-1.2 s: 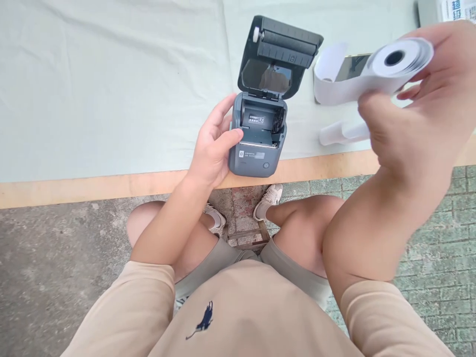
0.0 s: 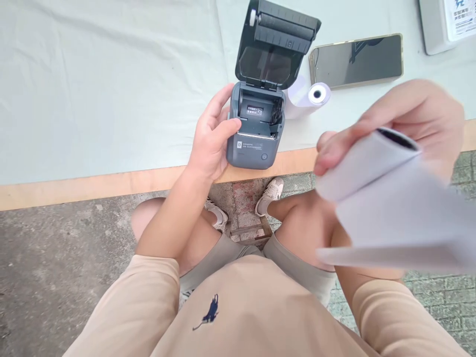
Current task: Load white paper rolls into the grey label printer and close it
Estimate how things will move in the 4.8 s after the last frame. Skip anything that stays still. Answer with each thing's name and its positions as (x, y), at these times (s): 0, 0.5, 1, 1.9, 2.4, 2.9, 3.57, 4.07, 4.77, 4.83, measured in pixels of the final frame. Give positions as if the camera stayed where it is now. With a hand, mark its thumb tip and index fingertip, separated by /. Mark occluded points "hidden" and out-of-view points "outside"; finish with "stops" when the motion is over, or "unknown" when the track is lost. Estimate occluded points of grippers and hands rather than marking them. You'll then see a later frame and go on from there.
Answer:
white paper roll with narrow core: (309, 98) (309, 98) (309, 98) (309, 98) (309, 98) (309, 98) (309, 98) (309, 98) hidden (278, 138)
white paper roll with wide black core: (368, 165) (259, 117) (251, 116) (251, 153) (254, 150) (256, 115) (257, 113) (361, 97) stops
left hand: (241, 120)/(238, 87) (240, 117)/(235, 87) (233, 116)/(232, 87) (241, 119)/(230, 87) (226, 121)/(233, 87) (223, 112)/(233, 86) (235, 114)/(232, 89) (238, 119)/(234, 89) stops
right hand: (365, 149)/(340, 119) (256, 124)/(257, 104) (250, 120)/(250, 106) (255, 134)/(253, 94) (265, 135)/(261, 91) unknown

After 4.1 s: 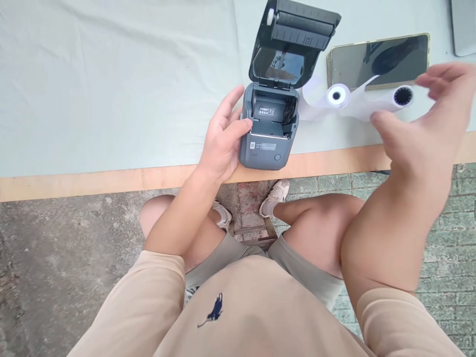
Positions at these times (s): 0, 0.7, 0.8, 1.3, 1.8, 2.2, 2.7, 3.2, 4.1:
white paper roll with narrow core: (329, 100) (405, 125) (322, 142) (273, 118) (273, 119) (267, 157) (265, 157) (275, 117) (340, 126)
left hand: (254, 119)/(250, 89) (250, 120)/(249, 89) (251, 120)/(249, 90) (250, 109)/(250, 87) (244, 114)/(251, 90) (261, 118)/(252, 89) (246, 112)/(246, 88) (254, 123)/(250, 87) (256, 124)/(255, 90)
right hand: (380, 118)/(413, 75) (364, 141)/(372, 72) (311, 155)/(328, 101) (269, 126)/(270, 106) (314, 74)/(334, 3) (267, 130)/(272, 82) (283, 147)/(278, 90) (303, 105)/(294, 81) (336, 139)/(338, 119)

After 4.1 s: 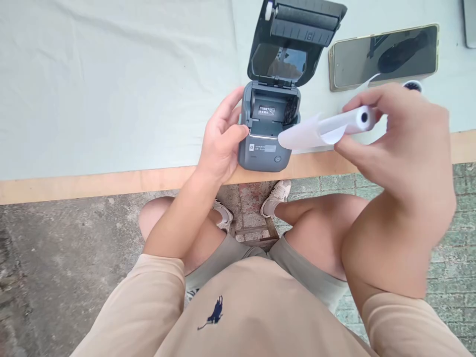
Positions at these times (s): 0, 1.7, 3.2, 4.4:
white paper roll with wide black core: (410, 89) (340, 142) (265, 157) (270, 113)
left hand: (253, 124)/(252, 89) (252, 126)/(252, 88) (260, 126)/(250, 90) (236, 106)/(246, 85)
right hand: (337, 139)/(339, 118) (326, 158)/(325, 121) (267, 140)/(263, 87) (325, 79)/(316, 82)

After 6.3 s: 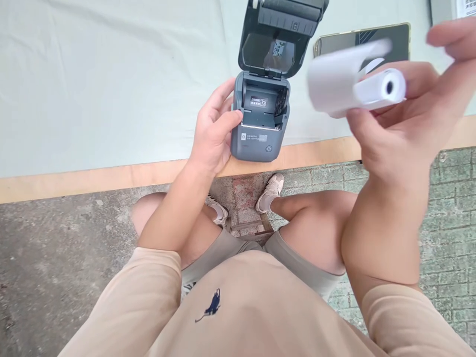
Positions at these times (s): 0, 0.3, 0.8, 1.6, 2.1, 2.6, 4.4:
white paper roll with narrow core: (374, 90) (273, 133) (262, 114) (259, 147) (260, 147) (264, 111) (330, 122)
black smartphone: (363, 48) (363, 48) (363, 48) (363, 48) (363, 48) (363, 48) (363, 31)
left hand: (245, 114)/(243, 80) (243, 117)/(243, 82) (243, 114)/(243, 83) (251, 115)/(242, 83) (234, 107)/(237, 80) (241, 111)/(237, 79) (241, 120)/(239, 85)
right hand: (349, 116)/(392, 50) (280, 144)/(272, 117) (269, 114)/(266, 96) (261, 123)/(273, 70) (270, 137)/(279, 67) (271, 104)/(263, 92) (353, 77)/(379, 20)

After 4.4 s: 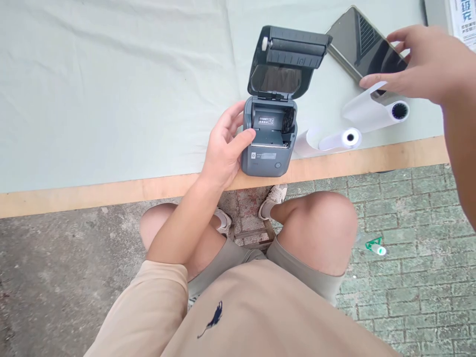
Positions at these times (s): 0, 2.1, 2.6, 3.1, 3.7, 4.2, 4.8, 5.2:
white paper roll with wide black core: (385, 113) (385, 113) (385, 113) (385, 113) (385, 113) (385, 113) (444, 110) (280, 130)

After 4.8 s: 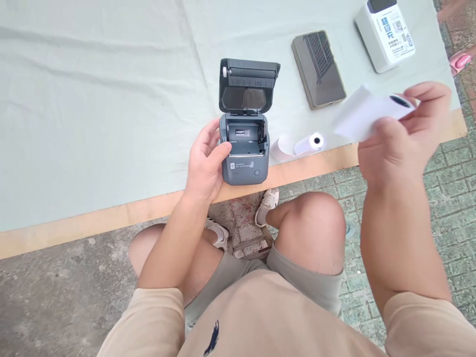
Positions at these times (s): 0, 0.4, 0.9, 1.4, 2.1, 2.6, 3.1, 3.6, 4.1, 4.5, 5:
white paper roll with wide black core: (385, 111) (255, 141) (248, 142) (247, 144) (246, 171) (246, 169) (240, 136) (238, 139) (240, 144) (403, 104) (345, 129)
left hand: (231, 144)/(225, 119) (232, 145)/(227, 121) (232, 146)/(226, 122) (236, 154)/(226, 120) (236, 148)/(227, 122) (222, 142)/(224, 120) (221, 138)/(219, 119) (234, 148)/(219, 118) (235, 148)/(223, 120) (235, 144)/(226, 118) (234, 142)/(226, 119)
right hand: (369, 125)/(389, 108) (256, 150)/(249, 134) (252, 141)/(247, 134) (255, 104)/(252, 79) (245, 148)/(233, 118) (260, 158)/(243, 126) (283, 106)/(287, 90) (259, 129)/(250, 124) (260, 145)/(243, 134) (372, 122)/(404, 90) (311, 157)/(318, 134)

